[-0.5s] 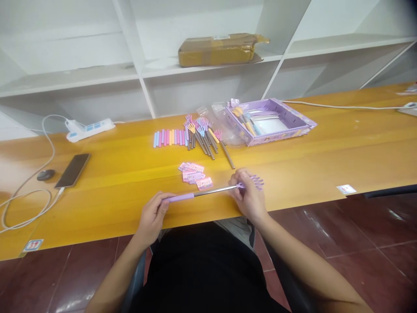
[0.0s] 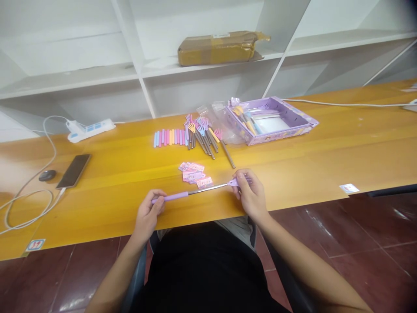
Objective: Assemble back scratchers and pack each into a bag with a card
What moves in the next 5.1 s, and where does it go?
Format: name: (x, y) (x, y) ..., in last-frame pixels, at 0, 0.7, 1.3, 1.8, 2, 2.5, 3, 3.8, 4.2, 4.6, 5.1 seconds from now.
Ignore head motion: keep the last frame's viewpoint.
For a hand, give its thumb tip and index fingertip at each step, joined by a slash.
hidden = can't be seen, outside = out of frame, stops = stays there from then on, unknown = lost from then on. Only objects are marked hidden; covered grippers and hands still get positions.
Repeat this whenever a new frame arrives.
purple telescopic back scratcher: (203, 190) (205, 191) (200, 194) (196, 196) (196, 196) (195, 196) (190, 202) (187, 195) (204, 193) (198, 192) (202, 191)
right hand: (238, 171)/(235, 179) (241, 173)/(235, 183) (230, 179)/(224, 190) (222, 183)/(216, 193) (221, 180)/(216, 189) (216, 182)/(212, 189) (213, 187)/(221, 205) (251, 175)/(262, 193) (302, 169)/(316, 182) (295, 168)/(305, 179) (299, 166)/(305, 175)

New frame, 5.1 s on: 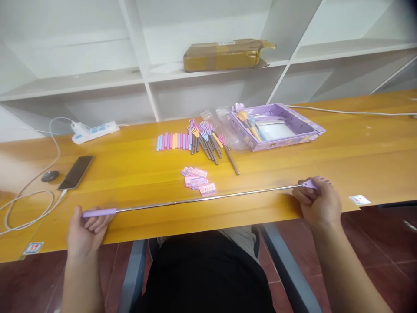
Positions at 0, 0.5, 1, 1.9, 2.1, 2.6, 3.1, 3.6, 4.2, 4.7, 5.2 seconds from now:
purple telescopic back scratcher: (205, 198) (197, 197) (195, 206) (188, 219) (188, 219) (194, 219) (189, 203) (208, 199) (221, 195) (212, 198) (204, 203)
left hand: (83, 204)/(83, 227) (102, 196)/(102, 222) (152, 197)/(156, 223) (175, 213)/(166, 231) (177, 214)/(168, 233) (179, 219)/(172, 237) (131, 208)/(119, 225) (96, 207)/(84, 227) (115, 197)/(107, 218) (132, 202)/(121, 223) (163, 196)/(158, 219)
right hand: (307, 175)/(314, 186) (295, 173)/(295, 194) (235, 201)/(234, 223) (211, 211)/(217, 226) (211, 212)/(220, 229) (219, 199)/(230, 218) (270, 179)/(281, 197) (328, 173)/(350, 188) (311, 173)/(325, 186) (290, 174)/(298, 196) (247, 186)/(250, 211)

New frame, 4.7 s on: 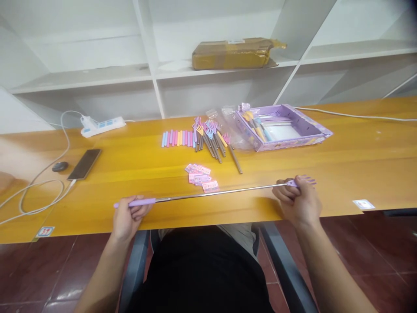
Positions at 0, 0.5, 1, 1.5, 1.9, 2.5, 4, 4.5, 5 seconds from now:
purple telescopic back scratcher: (215, 193) (206, 197) (201, 202) (199, 202) (198, 207) (201, 200) (222, 200) (234, 211) (215, 230)
left hand: (138, 192)/(127, 212) (167, 189)/(161, 210) (182, 195)/(177, 214) (183, 197)/(176, 213) (188, 203)/(180, 219) (181, 195)/(169, 213) (131, 198)/(126, 215) (128, 203)/(122, 219) (194, 217)/(188, 234)
right hand: (293, 174)/(300, 195) (249, 183)/(251, 207) (223, 186)/(232, 206) (220, 189)/(229, 207) (221, 192)/(231, 210) (231, 186)/(243, 204) (319, 182)/(333, 196) (356, 195)/(349, 216) (255, 219)/(247, 242)

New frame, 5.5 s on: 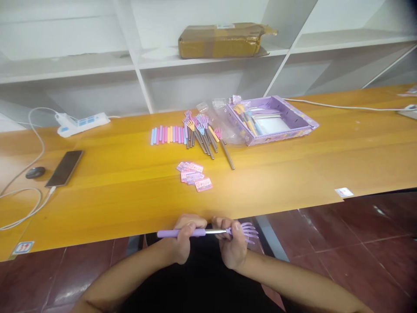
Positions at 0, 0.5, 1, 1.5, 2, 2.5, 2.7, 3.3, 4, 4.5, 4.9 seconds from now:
purple telescopic back scratcher: (207, 232) (214, 203) (184, 186) (184, 188) (182, 190) (189, 188) (200, 196) (235, 180) (199, 191) (197, 195) (198, 196)
clear plastic bag: hidden hidden hidden (223, 124) (199, 134) (164, 178) (175, 191) (151, 183) (117, 192) (126, 184) (136, 183)
left hand: (195, 220)/(192, 237) (180, 204)/(182, 219) (187, 199)/(189, 207) (187, 202)/(188, 196) (188, 205)/(196, 208) (193, 210)/(190, 221) (199, 220)/(198, 229) (176, 197)/(177, 199) (160, 191)/(160, 188) (162, 190)/(160, 190) (168, 193)/(166, 190)
right hand: (235, 219)/(229, 240) (235, 184)/(234, 205) (218, 129)/(225, 129) (231, 131)/(234, 124) (228, 156)/(230, 154) (200, 211)/(204, 211) (199, 207)/(194, 205) (228, 189)/(220, 194) (209, 194)/(207, 191) (207, 198)/(205, 194) (207, 200)/(203, 195)

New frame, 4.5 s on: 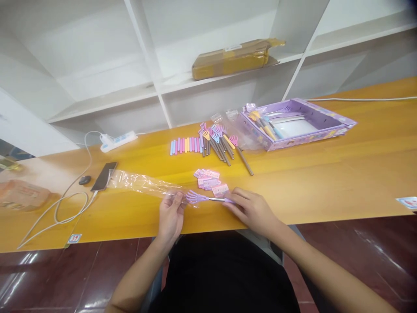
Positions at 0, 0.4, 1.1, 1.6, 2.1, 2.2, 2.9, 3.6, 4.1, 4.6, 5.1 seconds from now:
purple telescopic back scratcher: (215, 199) (216, 201) (201, 199) (195, 201) (189, 201) (188, 200) (182, 193) (180, 191) (187, 193) (192, 194) (193, 192)
clear plastic bag: (151, 186) (159, 186) (158, 187) (160, 191) (172, 194) (173, 192) (178, 188) (175, 187) (180, 184) (186, 187) (188, 184)
left hand: (181, 193)/(179, 193) (187, 195)/(185, 194) (184, 194)/(182, 193) (187, 195)/(187, 196) (199, 202)/(200, 202) (206, 207)/(207, 208) (207, 208)/(206, 209) (200, 201)/(199, 203) (210, 211)/(210, 214) (220, 228)/(213, 220) (216, 224)/(214, 216)
right hand: (226, 203)/(223, 199) (225, 204)/(221, 200) (224, 207)/(219, 206) (223, 212)/(218, 209) (222, 218)/(217, 217) (220, 221)/(218, 221) (216, 228)/(216, 212) (221, 215)/(216, 216) (223, 217)/(216, 217) (220, 217)/(216, 213) (219, 218)/(214, 212)

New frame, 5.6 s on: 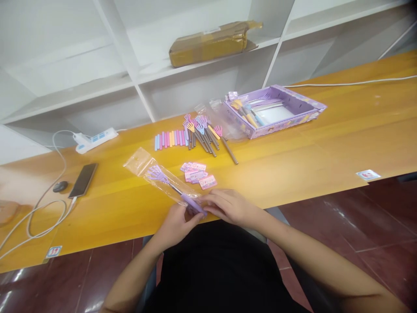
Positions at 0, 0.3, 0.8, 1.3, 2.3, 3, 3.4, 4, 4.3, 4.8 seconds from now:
purple telescopic back scratcher: (177, 190) (177, 191) (176, 192) (178, 191) (200, 218) (200, 221) (196, 223) (196, 222) (196, 222) (191, 224)
clear plastic bag: (169, 183) (169, 183) (167, 185) (168, 184) (200, 212) (200, 216) (194, 217) (195, 216) (195, 217) (190, 219)
pink printed card: (208, 182) (208, 182) (208, 182) (208, 182) (208, 182) (207, 182) (206, 187) (212, 183) (208, 186) (199, 171)
left hand: (204, 213)/(203, 211) (202, 212)/(202, 210) (202, 212)/(204, 206) (203, 211)/(201, 208) (188, 201)/(189, 195) (188, 200)/(186, 191) (185, 205)/(176, 180) (188, 206)/(179, 178) (185, 206)/(176, 178) (183, 210)/(175, 179)
right hand: (206, 209)/(199, 202) (209, 201)/(200, 195) (205, 205)/(211, 208) (206, 201)/(213, 208) (205, 223)/(208, 225) (213, 188)/(207, 177) (211, 192)/(206, 180) (214, 184)/(217, 185) (215, 183)/(218, 185) (209, 174)/(210, 176)

